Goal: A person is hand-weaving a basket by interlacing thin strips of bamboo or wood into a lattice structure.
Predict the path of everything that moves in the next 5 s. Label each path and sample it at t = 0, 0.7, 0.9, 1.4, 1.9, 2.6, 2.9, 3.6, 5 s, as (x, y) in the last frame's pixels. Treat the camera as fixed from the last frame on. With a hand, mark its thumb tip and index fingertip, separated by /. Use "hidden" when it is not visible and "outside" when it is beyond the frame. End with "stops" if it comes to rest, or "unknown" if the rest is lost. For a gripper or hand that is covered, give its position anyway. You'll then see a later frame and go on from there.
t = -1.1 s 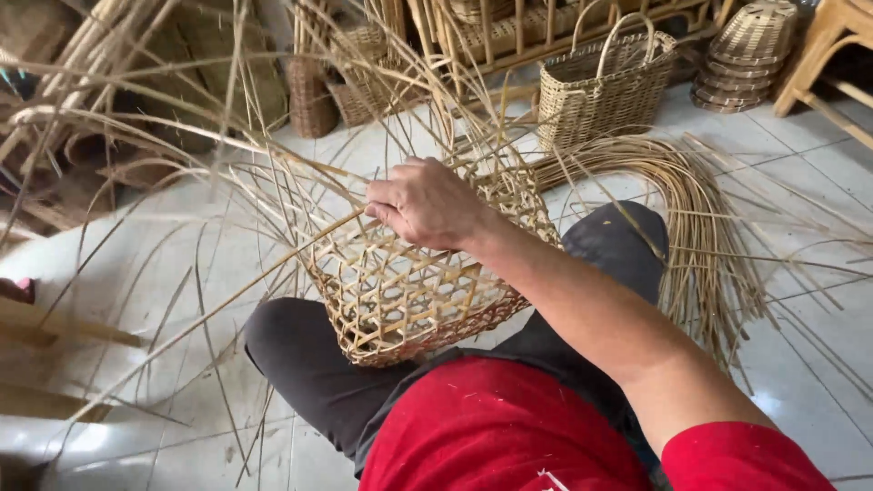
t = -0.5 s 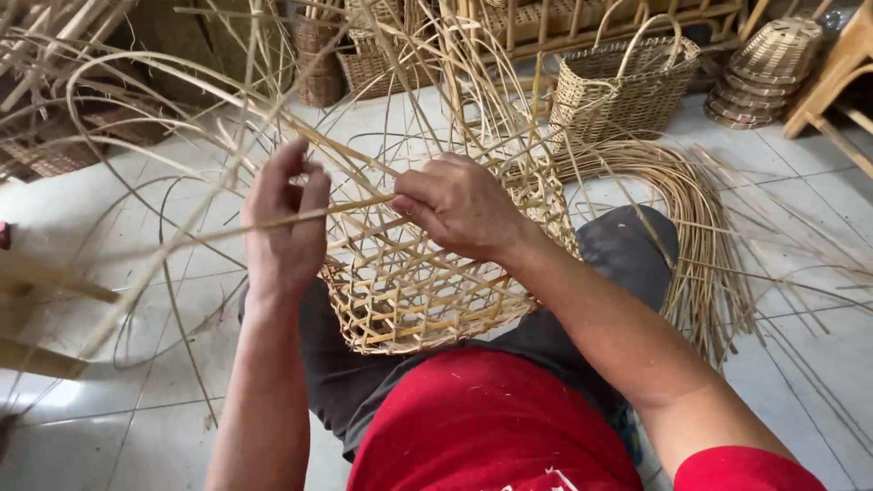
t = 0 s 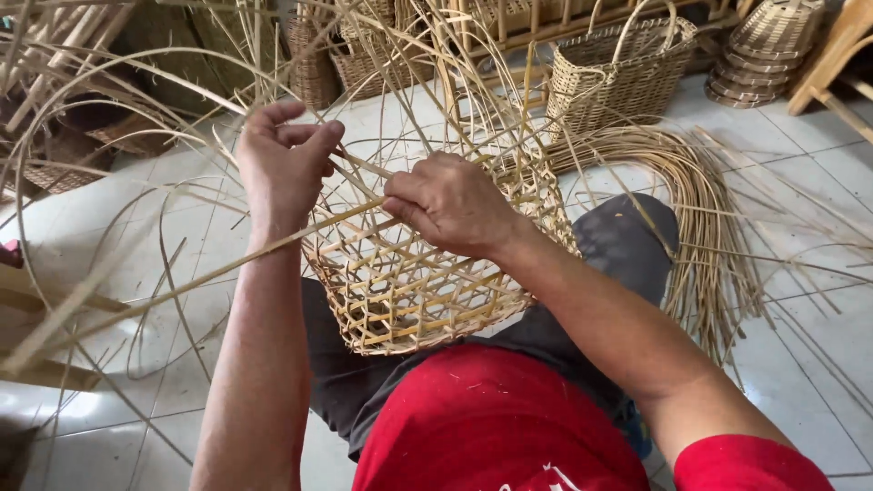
long thin bamboo weaving strip: (252, 116) (267, 224) (282, 348) (403, 111) (407, 102) (422, 111) (422, 115) (420, 111) (352, 16)
left hand: (337, 126)/(302, 109) (304, 234)/(304, 226) (368, 314)/(361, 316) (400, 126)/(402, 130) (385, 216)/(359, 177) (386, 200)/(378, 186) (378, 211)/(386, 189) (410, 192)/(385, 202) (410, 188)/(393, 198)
right hand: (381, 198)/(398, 206) (397, 195)/(407, 198) (396, 194)/(401, 188) (406, 207)/(381, 173) (393, 168)/(409, 174) (404, 172)/(411, 184) (401, 170)/(405, 179) (404, 165)/(418, 178) (445, 50)/(439, 86)

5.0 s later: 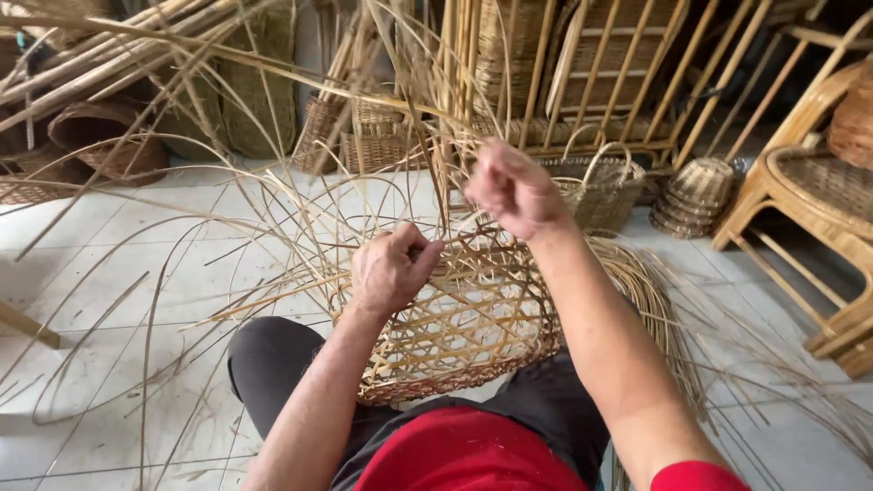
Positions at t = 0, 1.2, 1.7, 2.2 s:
long thin bamboo weaving strip: (436, 115) (605, 249) (642, 210) hidden
left hand: (442, 246)/(424, 253) (432, 225)/(412, 238) (430, 233)/(414, 239) (431, 235)/(407, 248)
right hand: (500, 150)/(488, 173) (783, 246)/(696, 157) (806, 215)/(785, 223) unknown

